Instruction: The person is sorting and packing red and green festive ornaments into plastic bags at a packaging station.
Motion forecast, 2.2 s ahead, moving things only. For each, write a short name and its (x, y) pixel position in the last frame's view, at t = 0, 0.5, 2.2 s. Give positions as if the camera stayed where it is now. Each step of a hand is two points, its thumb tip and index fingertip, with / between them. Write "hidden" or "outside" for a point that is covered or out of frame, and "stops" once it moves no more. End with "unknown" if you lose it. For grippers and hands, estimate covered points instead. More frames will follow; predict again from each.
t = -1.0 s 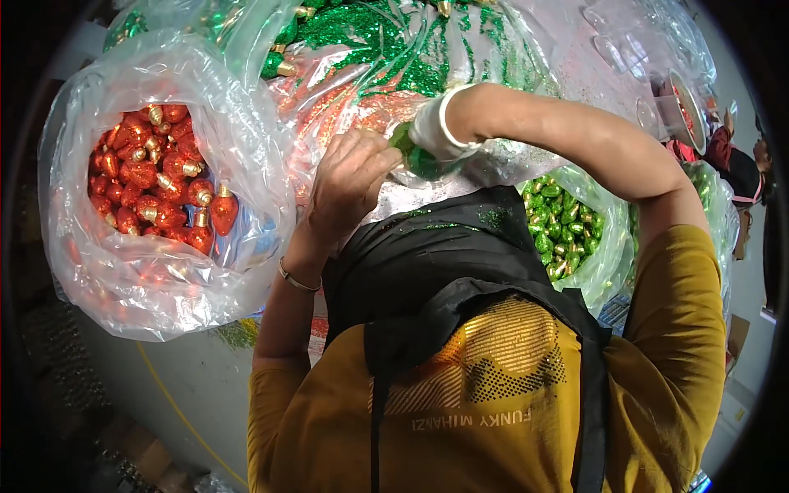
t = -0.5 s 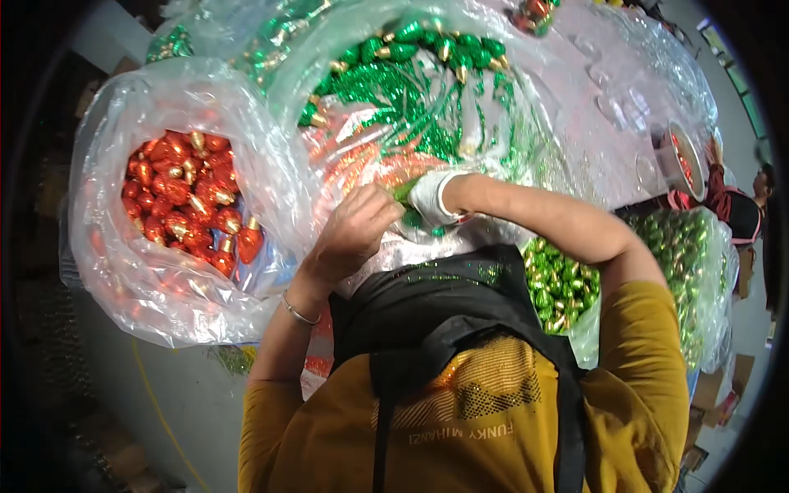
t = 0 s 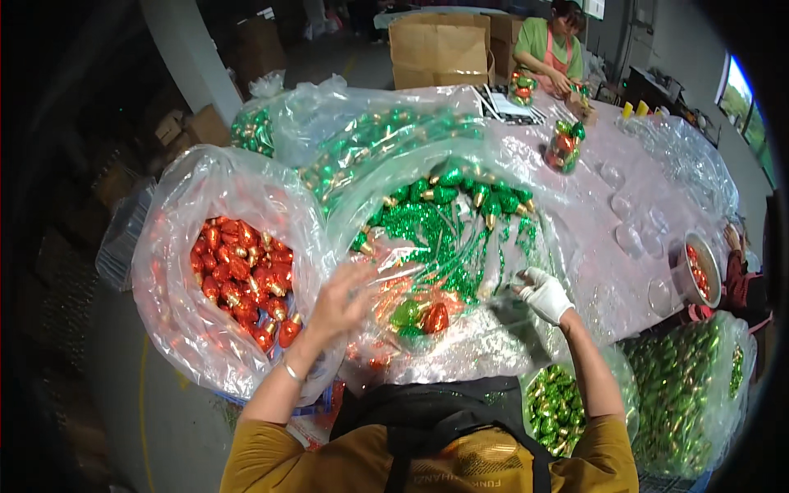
large clear plastic bag of dark green ornaments: (413, 179) (392, 151) (368, 150)
left hand: (377, 293)/(373, 269) (338, 153)/(315, 144) (396, 216)/(354, 154)
right hand: (511, 291)/(519, 274) (458, 164)/(445, 125) (360, 11)/(363, 9)

